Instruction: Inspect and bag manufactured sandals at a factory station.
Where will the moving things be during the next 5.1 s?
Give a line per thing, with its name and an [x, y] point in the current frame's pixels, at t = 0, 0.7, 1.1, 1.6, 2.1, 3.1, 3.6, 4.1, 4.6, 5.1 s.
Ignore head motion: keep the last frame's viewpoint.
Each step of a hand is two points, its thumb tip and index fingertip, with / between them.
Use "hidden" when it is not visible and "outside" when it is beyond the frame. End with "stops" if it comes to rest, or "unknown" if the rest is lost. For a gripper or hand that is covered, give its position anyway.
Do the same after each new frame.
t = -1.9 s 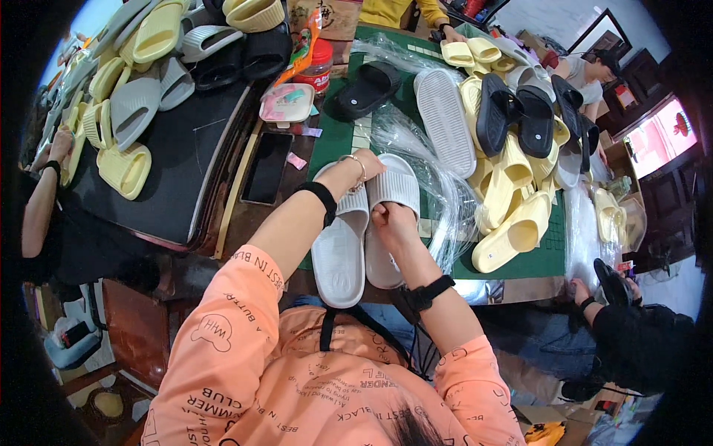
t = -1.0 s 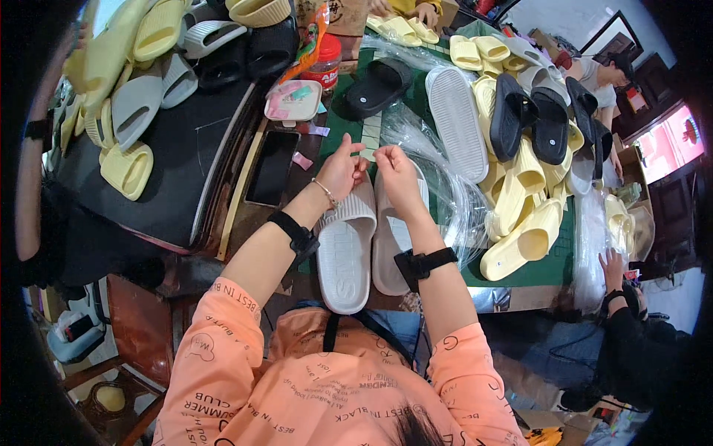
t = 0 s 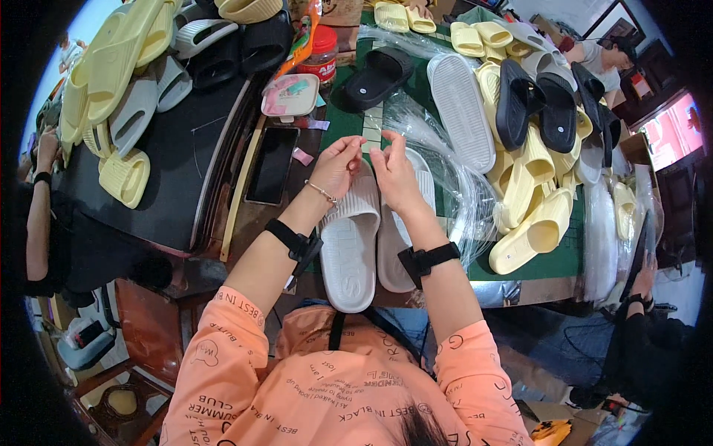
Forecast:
gray ribbed slide sandal: [350, 236] [350, 236] [350, 236] [350, 236] [350, 236] [350, 236] [382, 207] [570, 242] [575, 237] [580, 232]
gray ribbed slide sandal: [401, 223] [401, 223] [401, 223] [401, 223] [401, 223] [401, 223] [465, 179] hidden hidden hidden
thin clear plastic tie: [370, 140] [369, 143] [371, 144] [372, 146] [375, 148] [378, 157] hidden hidden hidden hidden
yellow ribbed slide sandal: hidden hidden hidden hidden hidden [80, 87] [80, 87] [80, 87] [80, 87] [98, 64]
yellow ribbed slide sandal: [118, 61] [118, 61] [118, 61] [118, 61] [118, 61] [118, 61] [118, 61] [118, 61] [118, 61] [141, 43]
left hand: [356, 140]/[363, 141] [358, 142]/[365, 140] [362, 144]/[367, 142] [364, 145]/[369, 145] [368, 147]/[371, 148] [363, 144]/[373, 147] [295, 105]/[308, 94] [183, 140]/[183, 130] [92, 92]/[90, 105] [103, 61]/[111, 62]
right hand: [380, 154]/[380, 146] [376, 152]/[380, 151] [375, 153]/[380, 152] [375, 152]/[380, 153] [377, 153]/[378, 159] [416, 182]/[418, 183] [399, 236]/[407, 226] [591, 227]/[592, 220] [574, 235]/[581, 227] [546, 237]/[556, 222]

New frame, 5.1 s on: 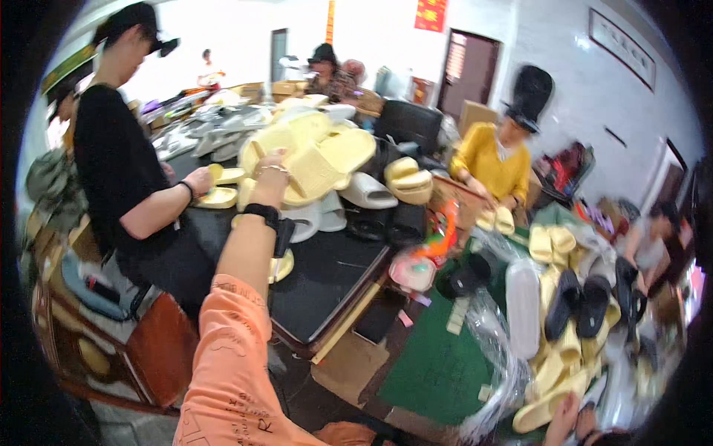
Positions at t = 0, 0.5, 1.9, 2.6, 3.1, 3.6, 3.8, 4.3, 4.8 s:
yellow ribbed slide sandal: [278, 143] [391, 271] [430, 366] [430, 366] [420, 367] [423, 368] [429, 370] stops
yellow ribbed slide sandal: [326, 165] [474, 177] [475, 372] stops
thin clear plastic tie: hidden hidden [487, 429] [428, 418] [426, 376] [430, 360] [434, 352] [465, 355] [447, 383]
left hand: [281, 142]/[283, 147] [364, 139]/[380, 144] outside [422, 410]/[419, 406] [447, 327]/[439, 326] [452, 332]/[442, 334] [453, 326]/[446, 326] [475, 327]/[471, 325] [480, 335]/[475, 334]
right hand: [563, 403]/[574, 392] [545, 414]/[551, 406] [504, 396]/[498, 396] [431, 418]/[421, 421] [428, 366]/[420, 369] [433, 359]/[431, 358] [471, 392]/[472, 382] [476, 394]/[471, 390] [457, 388]/[451, 388]

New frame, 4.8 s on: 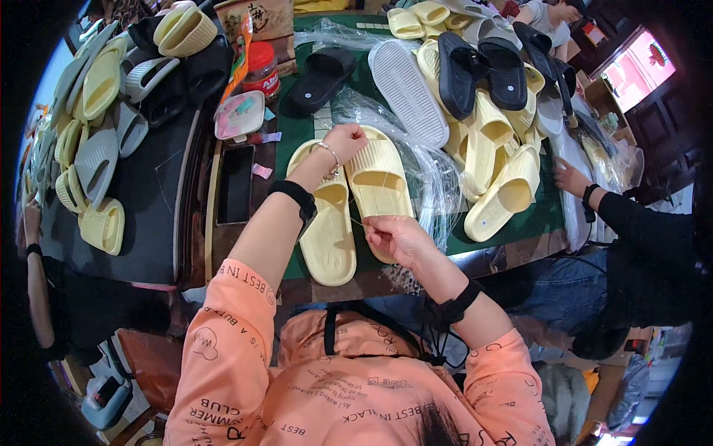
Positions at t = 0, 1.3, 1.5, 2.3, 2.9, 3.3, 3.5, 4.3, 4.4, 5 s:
thin clear plastic tie: [359, 217] [351, 136] [349, 136] [352, 207] [364, 167] [364, 179] [364, 168] [362, 134] [355, 129] [349, 126]
left hand: [367, 142]/[361, 143] [342, 131]/[343, 134] [340, 133]/[341, 136] [344, 134]/[346, 137] [367, 140]/[362, 141] [364, 140]/[361, 141] [365, 141]/[362, 141] [345, 125]/[347, 128] stops
right hand: [370, 221]/[364, 224] [359, 138]/[357, 130] [381, 128]/[380, 119] [360, 273]/[369, 272] [441, 213]/[441, 223] [391, 200]/[377, 198] [368, 184]/[362, 185] [376, 143]/[377, 141] [362, 132]/[363, 128] [356, 131]/[355, 132]

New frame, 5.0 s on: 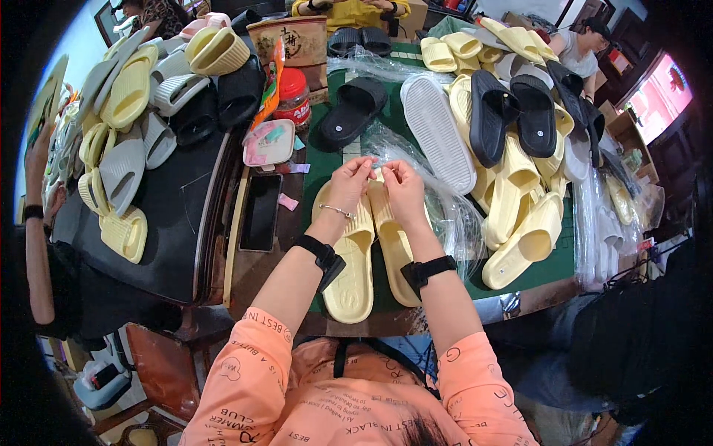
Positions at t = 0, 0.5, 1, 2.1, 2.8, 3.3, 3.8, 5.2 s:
yellow ribbed slide sandal: [348, 253] [348, 253] [348, 253] [348, 253] [578, 213] hidden hidden [560, 239]
yellow ribbed slide sandal: [399, 240] [399, 240] [399, 240] [399, 240] [607, 220] hidden hidden hidden
thin clear plastic tie: [378, 164] [377, 165] [358, 163] [372, 172] hidden hidden hidden hidden
yellow ribbed slide sandal: [124, 233] [124, 233] [124, 233] [124, 233] [124, 233] [124, 233] [124, 233] [146, 283]
yellow ribbed slide sandal: [94, 192] [94, 192] [94, 192] [94, 192] [94, 192] [95, 191] [108, 181] [190, 209]
left hand: [370, 163]/[375, 160] [370, 163]/[376, 161] [348, 154]/[353, 155] [368, 163]/[371, 167] [197, 142]/[194, 129] [104, 197]/[95, 215] [110, 180]/[97, 189] [193, 266]/[169, 228]
right hand: [384, 169]/[383, 171] [382, 171]/[382, 170] [370, 166]/[369, 166] [378, 246]/[381, 235] [576, 213]/[576, 211] [577, 226]/[578, 224] [580, 239]/[582, 235] [211, 268]/[214, 241]

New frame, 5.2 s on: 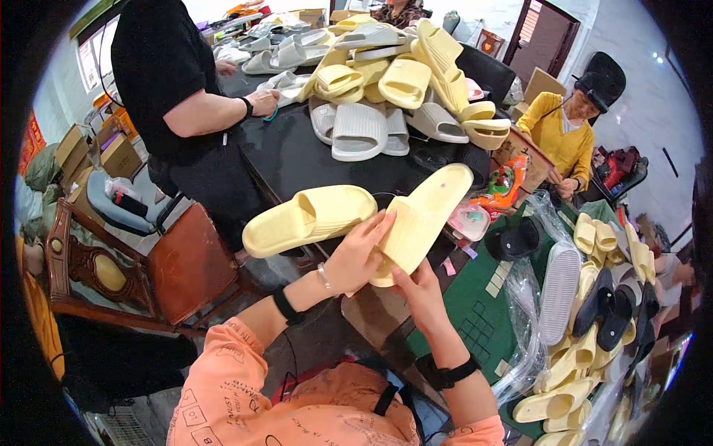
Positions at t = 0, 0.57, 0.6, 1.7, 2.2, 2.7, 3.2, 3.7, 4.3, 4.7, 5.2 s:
yellow ribbed slide sandal: [310, 220] [351, 243] [361, 252] [454, 323] [451, 314] stops
yellow ribbed slide sandal: [423, 221] [380, 293] [400, 307] [491, 353] [477, 345] [485, 345] stops
thin clear plastic tie: hidden hidden hidden hidden hidden hidden [513, 396] [514, 387] [503, 394] [490, 404] [447, 372]
left hand: [377, 252]/[397, 216] [369, 269]/[369, 243] [377, 286]/[382, 261] [458, 353]/[466, 319] [468, 335]/[477, 296] [464, 362]/[474, 353] [498, 399]/[507, 392] [502, 390]/[500, 389] [487, 403]/[481, 403] [422, 421]/[415, 417] [444, 369]/[441, 364]
right hand: [394, 268]/[400, 250] [463, 307]/[468, 294] [476, 314]/[481, 302] [458, 367]/[502, 341] [480, 357]/[495, 347] [507, 399]/[506, 401] [520, 399]/[515, 402] [529, 386]/[527, 385] [529, 379]/[524, 373] [530, 362]/[525, 361] [440, 385]/[429, 389]

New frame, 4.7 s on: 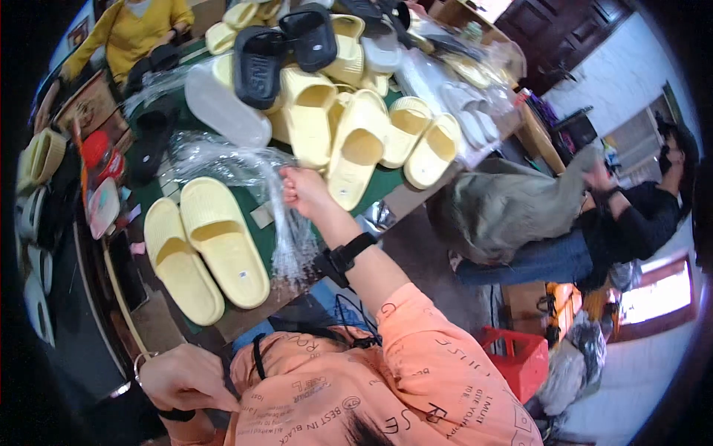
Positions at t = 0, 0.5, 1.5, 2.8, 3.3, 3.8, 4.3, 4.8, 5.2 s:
yellow ribbed slide sandal: [182, 262] [182, 262] [195, 258] [186, 265] stops
thin clear plastic tie: [262, 290] [214, 320] [184, 242] [208, 241] [211, 255] [208, 206] [186, 179] [173, 185] [180, 179]
left hand: [228, 414]/[230, 408] [205, 327]/[201, 326] [164, 201]/[162, 208] [196, 186]/[203, 181] [196, 187]/[203, 181] [204, 185]/[208, 180] [187, 181]/[183, 170] [149, 177]/[168, 167] [180, 182]/[186, 180]
right hand: [286, 168]/[282, 174] [226, 334]/[233, 342] [178, 239]/[175, 245] [226, 278]/[218, 269] [234, 299]/[227, 292] [205, 253]/[213, 234] [189, 197]/[193, 193] [175, 190]/[174, 188] [181, 180]/[181, 182]

